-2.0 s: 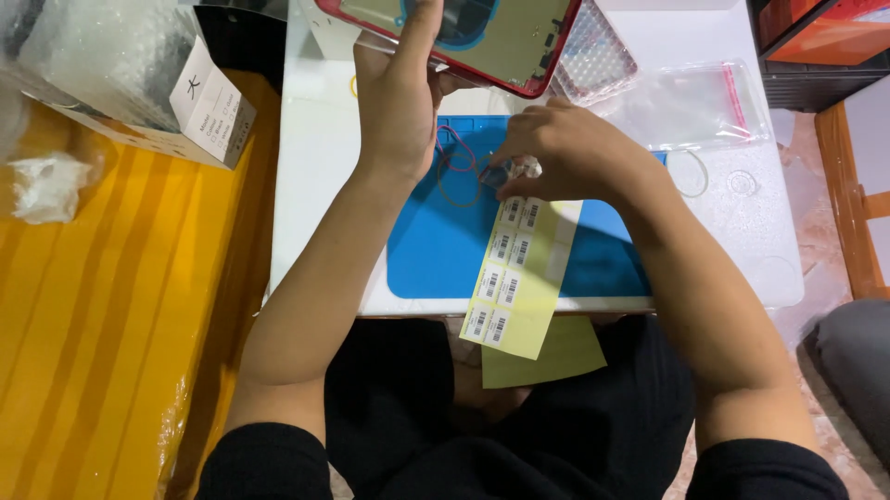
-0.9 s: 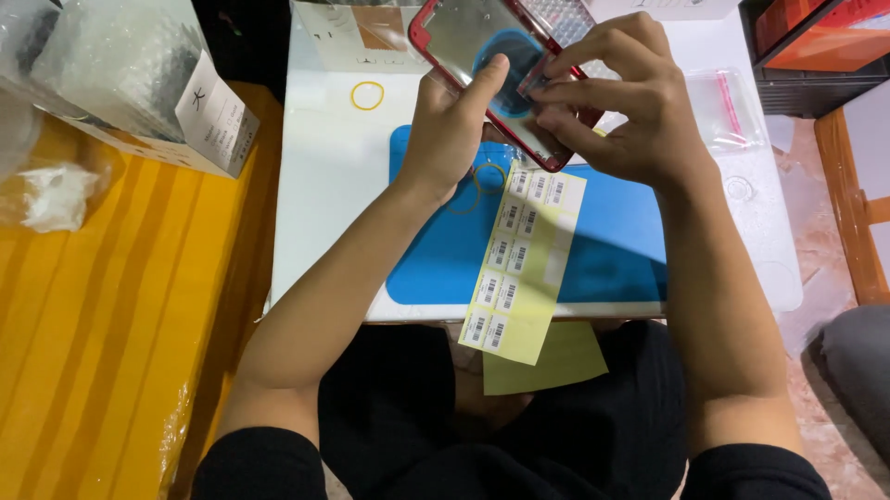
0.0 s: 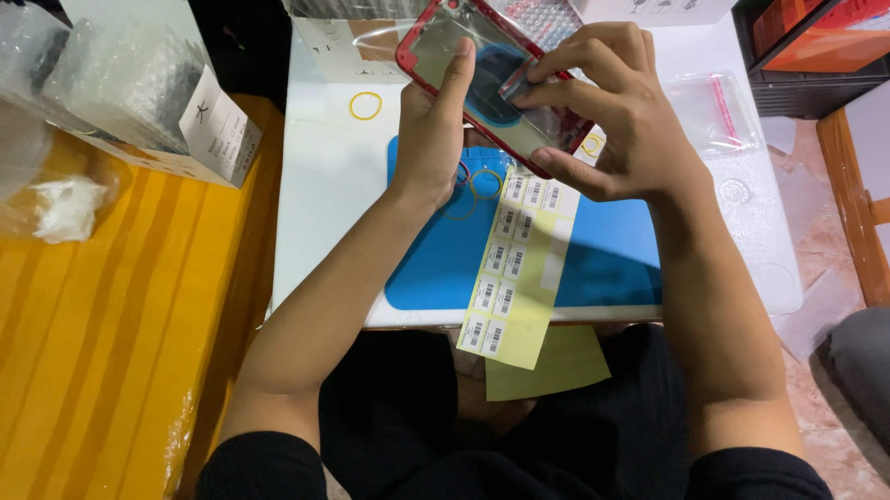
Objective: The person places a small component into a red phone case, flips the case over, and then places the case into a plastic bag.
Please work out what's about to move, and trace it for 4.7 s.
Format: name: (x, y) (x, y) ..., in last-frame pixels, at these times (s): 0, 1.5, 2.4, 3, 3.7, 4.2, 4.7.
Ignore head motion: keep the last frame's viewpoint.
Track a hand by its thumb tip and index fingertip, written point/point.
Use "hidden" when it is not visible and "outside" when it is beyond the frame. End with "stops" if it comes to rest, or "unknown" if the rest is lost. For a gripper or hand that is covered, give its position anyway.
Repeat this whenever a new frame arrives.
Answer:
red phone case: (494, 81) (472, 65) (535, 92) (552, 121) (547, 61) stops
small zip bag of components: (535, 94) (487, 80) (541, 120) (554, 142) (542, 71) stops
clear plastic sleeve bag: (517, 106) (505, 99) (558, 134) (563, 155) (551, 91) stops
left hand: (467, 51)/(458, 108) (521, 93)/(526, 89) (583, 167)/(581, 189) (571, 172)/(568, 156) (517, 118)/(517, 90) (515, 126)/(505, 102) (513, 122)/(501, 94)
right hand: (530, 157)/(516, 104) (560, 136)/(562, 42) (620, 169)/(623, 138) (616, 185)/(614, 176) (594, 110)/(587, 99) (560, 112)/(573, 100) (521, 141)/(521, 130)

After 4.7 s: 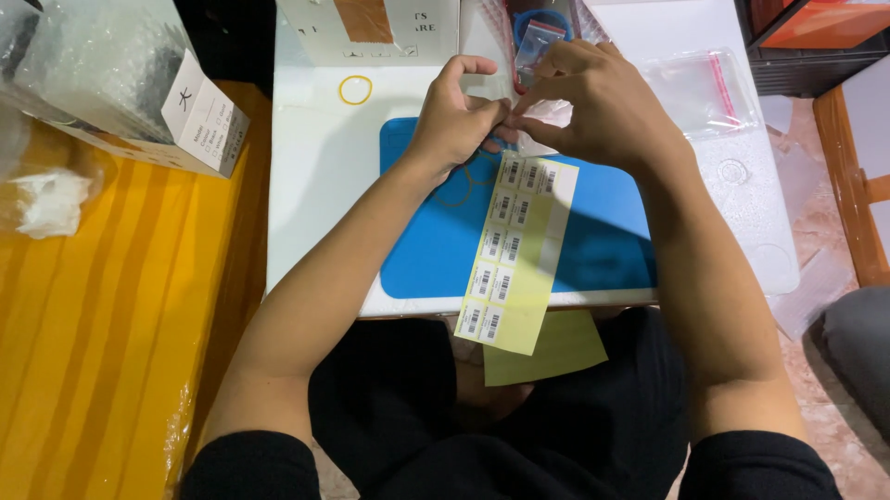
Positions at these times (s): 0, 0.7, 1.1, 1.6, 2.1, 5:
left hand: (510, 103)/(497, 74) (507, 92)/(491, 68) (518, 100)/(497, 82) (509, 101)/(486, 81) (510, 104)/(489, 82) (491, 99)/(484, 86)
right hand: (519, 123)/(518, 112) (534, 122)/(536, 113) (527, 125)/(533, 112) (545, 108)/(546, 93) (517, 120)/(525, 111) unknown

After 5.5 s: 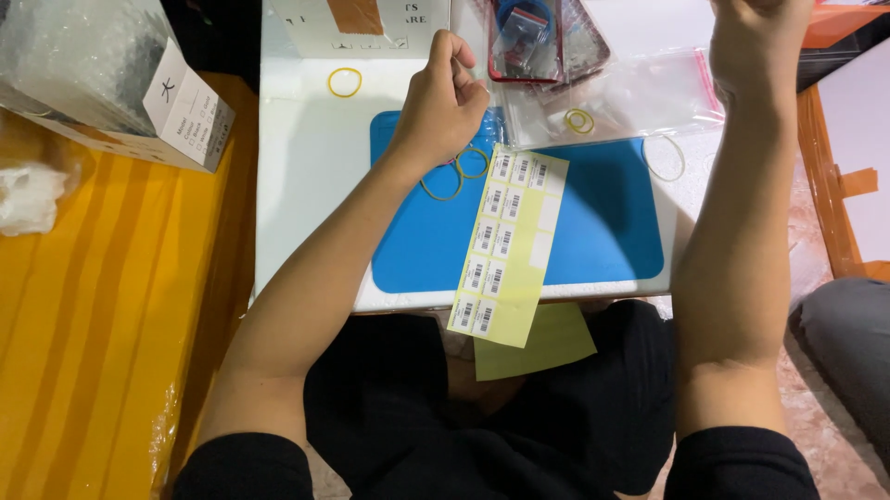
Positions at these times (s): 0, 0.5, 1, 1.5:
left hand: (479, 86)/(468, 72) (478, 86)/(465, 72) (473, 82)/(462, 65) (458, 116)/(478, 63)

